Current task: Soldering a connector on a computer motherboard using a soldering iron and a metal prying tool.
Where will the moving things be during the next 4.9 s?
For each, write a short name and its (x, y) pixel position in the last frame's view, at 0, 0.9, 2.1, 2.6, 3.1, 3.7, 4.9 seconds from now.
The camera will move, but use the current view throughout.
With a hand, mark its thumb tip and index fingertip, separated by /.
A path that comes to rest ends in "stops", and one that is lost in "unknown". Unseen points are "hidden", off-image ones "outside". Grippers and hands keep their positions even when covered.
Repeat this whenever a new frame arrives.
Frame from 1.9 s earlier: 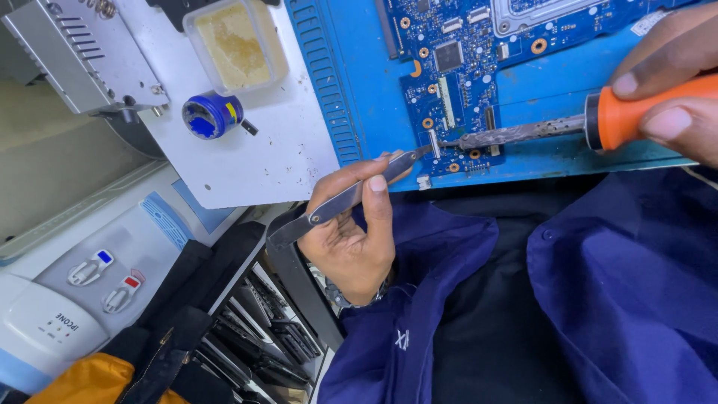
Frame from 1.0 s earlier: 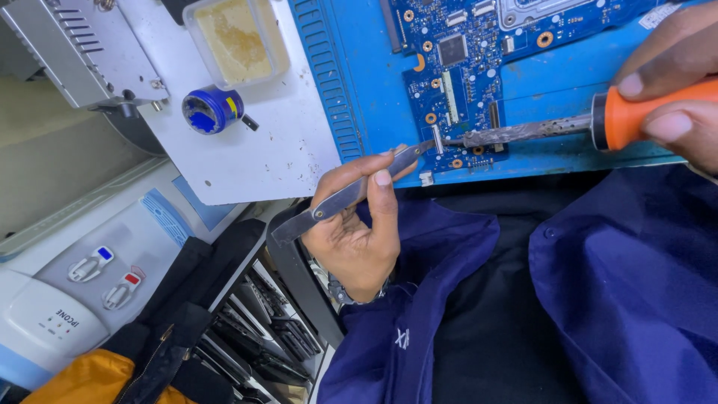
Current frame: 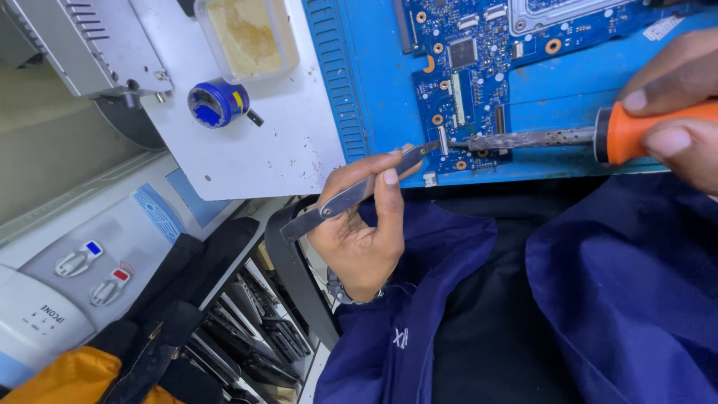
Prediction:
orange-handled soldering iron: (602, 136) (615, 116) (654, 116) (650, 112) (652, 113) (661, 109) (693, 95)
right hand: (652, 132)/(627, 97) (670, 100)/(646, 70) outside/(707, 80) outside/(697, 78) outside/(705, 77) outside/(715, 72) (717, 65)/(699, 110)

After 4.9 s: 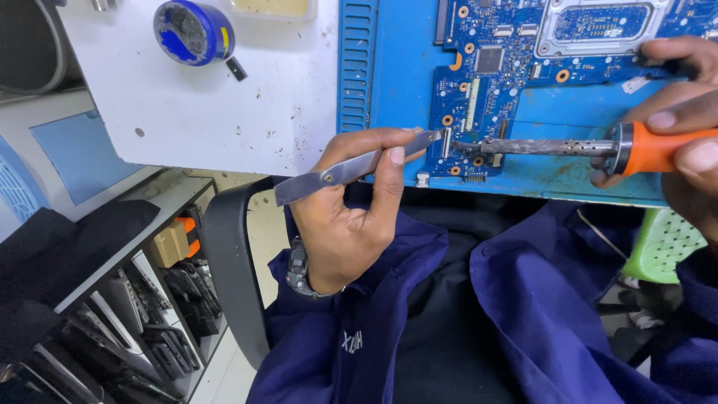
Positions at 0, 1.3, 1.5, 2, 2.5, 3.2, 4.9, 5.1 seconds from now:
orange-handled soldering iron: (619, 148) (614, 150) (612, 151) (613, 152) (612, 155) (610, 157) (685, 154) (680, 168)
flat metal prying tool: (356, 167) (358, 173) (360, 173) (358, 173) (359, 176) (358, 176) (360, 183) (335, 170)
left hand: (395, 150)/(407, 140) (395, 156)/(411, 148) (398, 157)/(411, 148) (397, 158)/(409, 151) (397, 160)/(409, 153) (397, 160)/(410, 154) (400, 163)/(412, 152) (379, 153)/(388, 140)
right hand: (644, 128)/(618, 161) (681, 151)/(655, 134) (675, 150)/(646, 129) (678, 148)/(651, 130) (666, 156)/(645, 135) (659, 158)/(641, 137) outside/(687, 159) outside/(703, 149)

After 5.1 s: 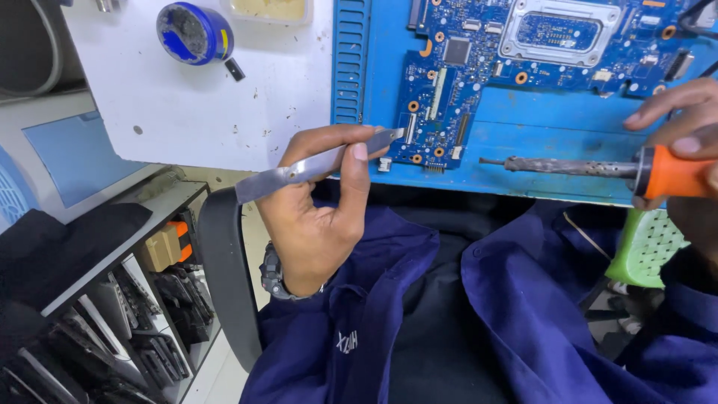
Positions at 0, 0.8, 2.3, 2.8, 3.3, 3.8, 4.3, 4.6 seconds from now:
orange-handled soldering iron: (639, 171) (557, 148) (557, 147) (557, 147) (557, 145) (561, 147) (558, 148) (556, 149)
right hand: (690, 164)/(658, 152) (614, 150)/(589, 133) (608, 153)/(589, 131) (611, 152)/(594, 130) (609, 153)/(592, 128) (616, 151)/(596, 132) (617, 155)/(594, 129) (614, 151)/(589, 131)

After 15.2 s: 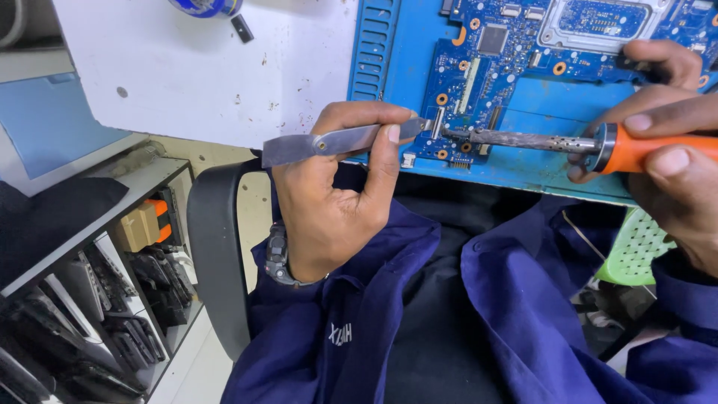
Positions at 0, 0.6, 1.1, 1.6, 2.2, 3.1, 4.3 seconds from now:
right hand: (651, 155)/(637, 129) (657, 156)/(635, 130) (662, 157)/(638, 129) (667, 160)/(638, 132) (655, 161)/(629, 136) (652, 154)/(615, 136) (655, 151)/(632, 129)

